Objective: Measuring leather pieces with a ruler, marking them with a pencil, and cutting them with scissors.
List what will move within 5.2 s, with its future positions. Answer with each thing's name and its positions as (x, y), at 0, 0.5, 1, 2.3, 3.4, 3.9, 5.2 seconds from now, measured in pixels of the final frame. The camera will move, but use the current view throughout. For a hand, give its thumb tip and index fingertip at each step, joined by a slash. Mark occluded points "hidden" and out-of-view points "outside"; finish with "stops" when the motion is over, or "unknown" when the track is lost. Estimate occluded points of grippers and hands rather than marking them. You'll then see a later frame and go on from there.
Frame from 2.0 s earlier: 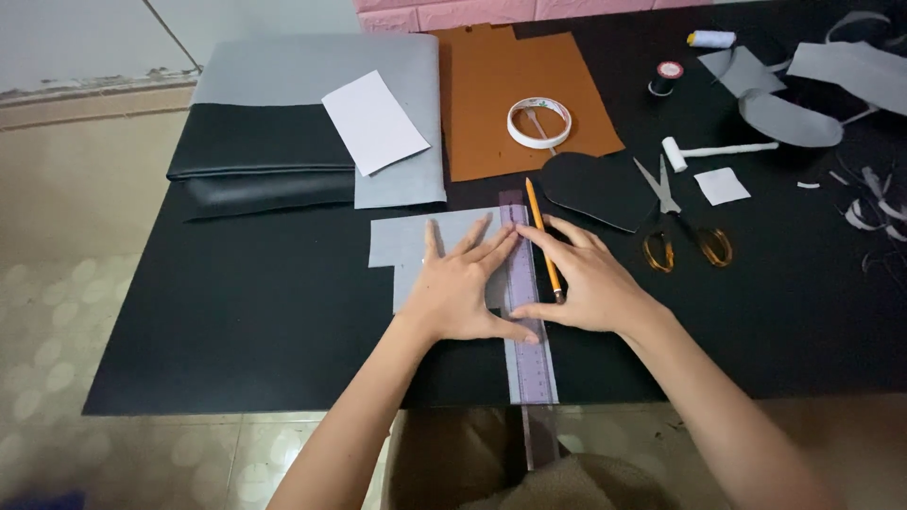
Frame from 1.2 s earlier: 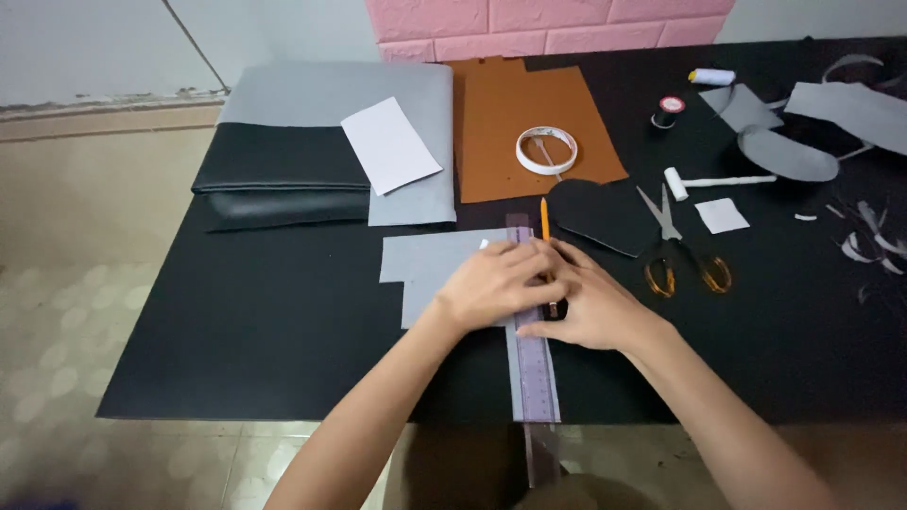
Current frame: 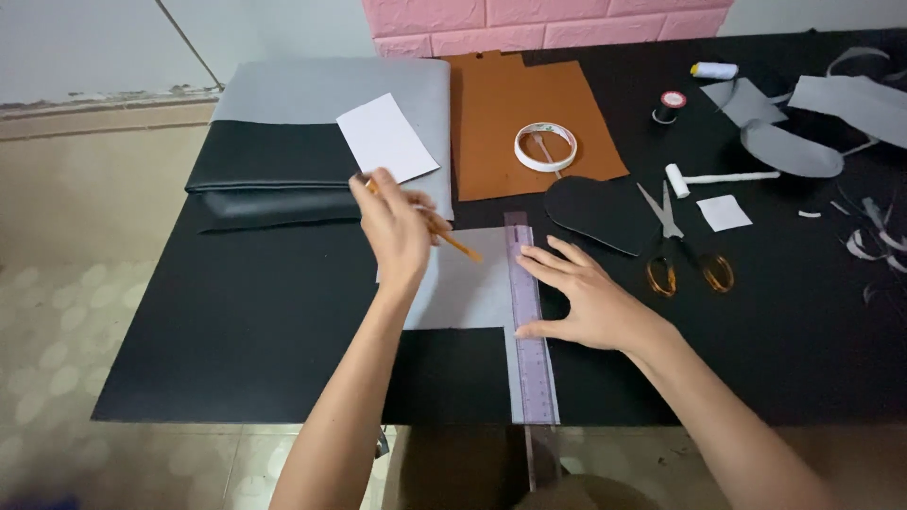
orange pencil: (427, 224) (437, 216) (432, 208) (425, 220) (424, 219) (426, 222) (491, 254)
left hand: (382, 170)/(392, 173) (371, 177)/(438, 192) (416, 185)/(440, 205) (398, 198)/(430, 213) (396, 198)/(427, 213) (410, 198)/(432, 217) (523, 325)/(508, 274)
right hand: (520, 341)/(525, 262) (522, 342)/(526, 262) (524, 340)/(527, 263) (524, 342)/(525, 264) (523, 342)/(525, 263) (523, 342)/(524, 263) (523, 343)/(549, 220)

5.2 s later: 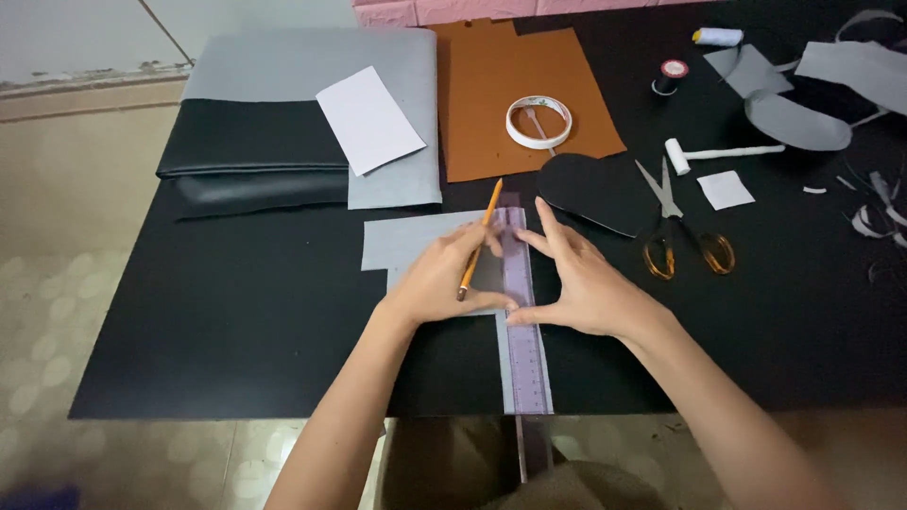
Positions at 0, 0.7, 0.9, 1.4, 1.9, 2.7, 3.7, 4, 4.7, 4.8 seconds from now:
orange pencil: (480, 238) (482, 240) (482, 240) (484, 239) (430, 229) (461, 242) (464, 256) (458, 253) (468, 284) (472, 271)
left hand: (516, 311)/(499, 258) (512, 312)/(496, 260) (512, 314)/(496, 260) (515, 312)/(495, 258) (428, 206)/(469, 195) (470, 213)/(472, 248) (465, 226)/(479, 256) (461, 221)/(475, 260) (466, 256)/(484, 286) (471, 243)/(486, 266)
right hand: (516, 329)/(542, 200) (516, 328)/(544, 207) (518, 329)/(544, 210) (516, 334)/(541, 224) (514, 331)/(514, 249) (512, 331)/(514, 265) (517, 327)/(528, 255) stops

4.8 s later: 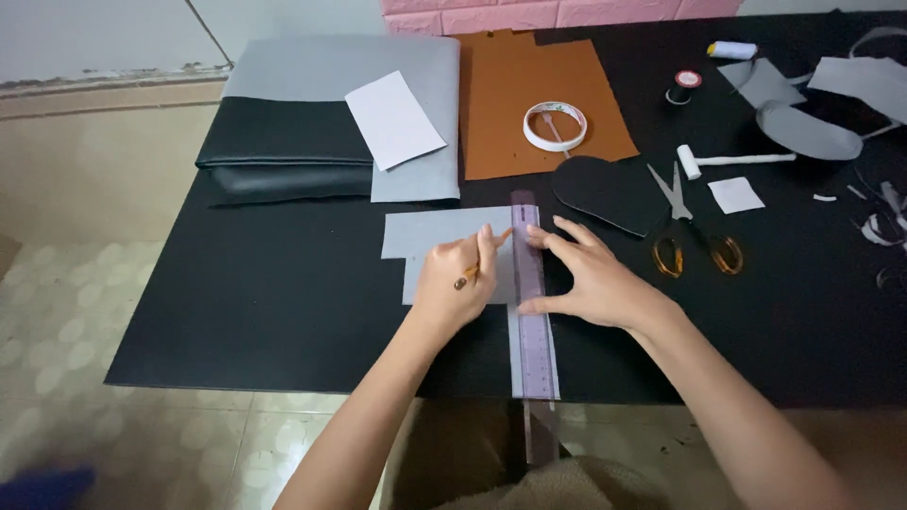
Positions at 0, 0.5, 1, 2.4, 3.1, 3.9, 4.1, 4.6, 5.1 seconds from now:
orange pencil: (485, 258) (471, 309) (456, 374) (479, 235) (481, 237) (452, 439) (404, 428) (337, 251) (348, 202)
clear purple ruler: (533, 317) (533, 315) (533, 316) (533, 317) (532, 316) (535, 316) (534, 316) (591, 277) (595, 270)
left hand: (485, 231)/(498, 254) (472, 274)/(485, 310) (464, 329)/(487, 364) (487, 208)/(496, 222) (491, 212)/(494, 232) (475, 389)/(494, 416) (418, 359)/(449, 403) (337, 268)/(349, 236) (380, 221)/(423, 176)
right hand: (529, 316)/(538, 252) (532, 313)/(534, 246) (531, 313)/(535, 245) (524, 315)/(532, 249) (529, 312)/(536, 249) (525, 309)/(529, 238) (529, 311)/(532, 240) (573, 260)/(536, 239) (473, 293)/(466, 258)

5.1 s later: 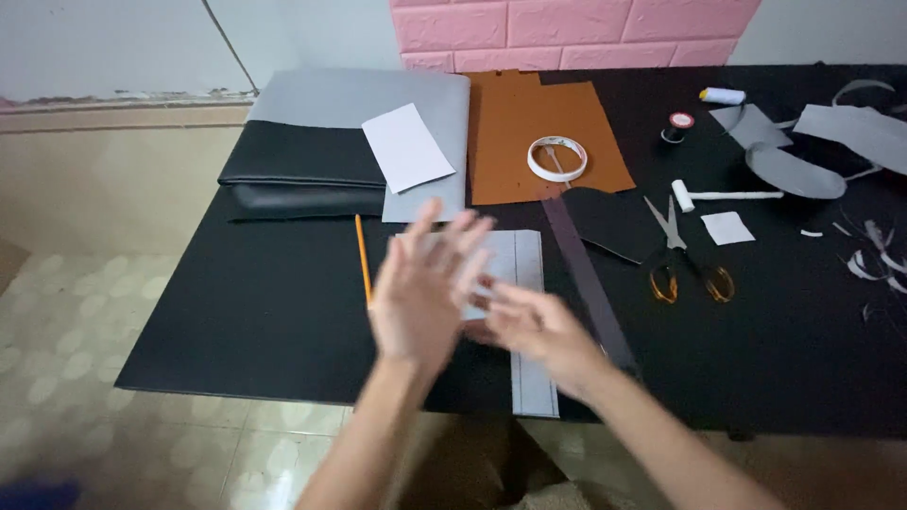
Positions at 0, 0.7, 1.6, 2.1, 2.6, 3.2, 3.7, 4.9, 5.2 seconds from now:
L-shaped gray leather piece: (496, 272) (481, 280) (476, 245) (496, 171) (509, 130) (474, 145) (383, 125) (400, 127) (397, 127)
orange-handled scissors: (676, 248) (676, 248) (687, 259) (631, 185) (612, 154) (586, 175) (527, 234) (521, 235) (518, 234)
left hand: (396, 239)/(436, 201) (441, 262)/(440, 239) (437, 236)/(435, 221) (459, 173)/(440, 167) (490, 204)/(505, 145) (506, 173)/(489, 167) (474, 147)/(452, 177) stops
right hand: (478, 311)/(471, 279) (785, 240)/(785, 246) (683, 293)/(709, 255) (592, 225)/(613, 191) (551, 178)/(585, 160) (550, 195)/(558, 186) (509, 258)/(501, 244) (507, 266)/(504, 250) (505, 267)/(507, 252)

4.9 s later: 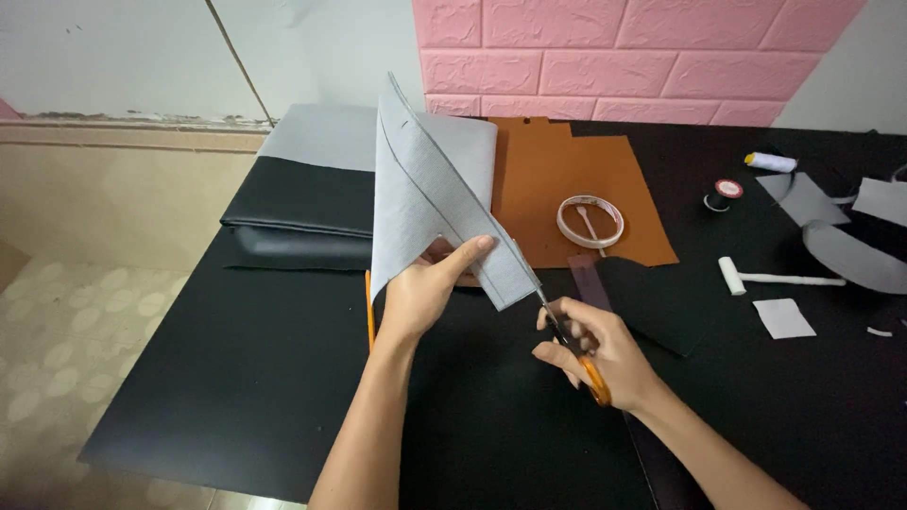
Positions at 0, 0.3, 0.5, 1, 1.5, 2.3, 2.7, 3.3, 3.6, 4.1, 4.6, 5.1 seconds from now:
L-shaped gray leather piece: (428, 203) (426, 203) (426, 203) (425, 203) (426, 209) (438, 205) (437, 205) (424, 197) (457, 203) (458, 203) (457, 202) (444, 199)
left hand: (516, 227)/(481, 244) (517, 224)/(479, 241) (518, 223)/(479, 241) (514, 225)/(477, 241) (513, 226)/(473, 236) (527, 239)/(483, 238) (528, 233)/(484, 230) (496, 211)/(484, 228) (513, 222)/(493, 235) (525, 218)/(501, 236) (519, 214)/(490, 237) (506, 222)/(484, 236)
right hand: (534, 348)/(531, 326) (532, 349)/(534, 329) (531, 350)/(537, 332) (525, 347)/(537, 334) (534, 344)/(534, 332) (540, 337)/(537, 330) (533, 336)/(536, 334) (539, 345)/(538, 337) (537, 335)/(554, 341) (540, 331)/(561, 346) (537, 328)/(556, 349) (536, 340)/(552, 343)

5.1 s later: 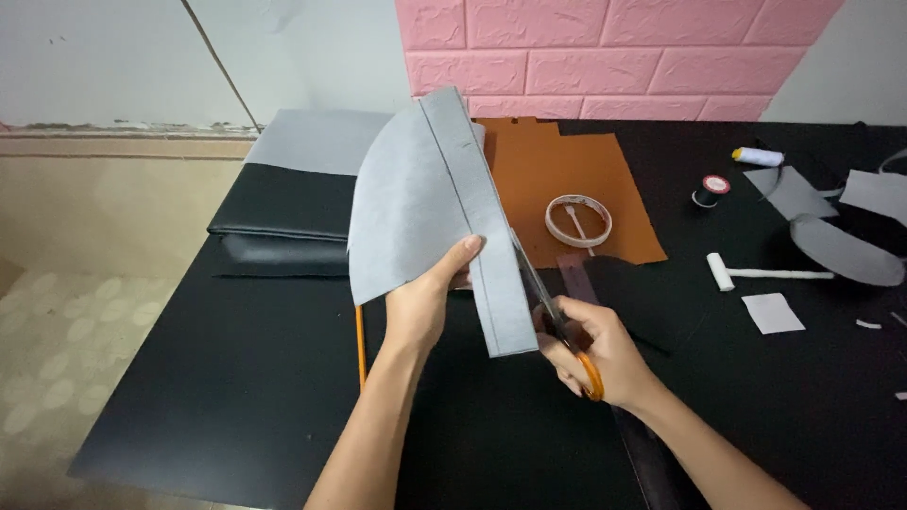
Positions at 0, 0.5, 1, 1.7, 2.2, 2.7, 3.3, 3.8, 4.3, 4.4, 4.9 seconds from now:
L-shaped gray leather piece: (429, 203) (461, 215) (463, 215) (484, 223) (495, 231) (492, 231) (517, 249) (518, 248) (528, 255) (531, 258) (536, 257)
orange-handled scissors: (550, 307) (565, 298) (568, 299) (579, 298) (580, 296) (577, 294) (596, 286) (595, 285) (603, 281) stops
left hand: (491, 225)/(472, 239) (513, 230)/(490, 247) (520, 233)/(498, 249) (537, 246)/(513, 256) (545, 252)/(521, 259) (548, 255)/(524, 259) (565, 274)/(541, 274) (570, 280)/(547, 280) (576, 294)/(555, 294) (580, 298)/(557, 297) (586, 292)/(561, 296)
right hand: (525, 342)/(541, 345) (534, 333)/(548, 327) (526, 331)/(541, 325) (533, 320)/(545, 321) (540, 322)/(549, 311) (541, 322)/(550, 314) (561, 300)/(557, 305) (555, 297)/(559, 301) (567, 294)/(568, 294) stops

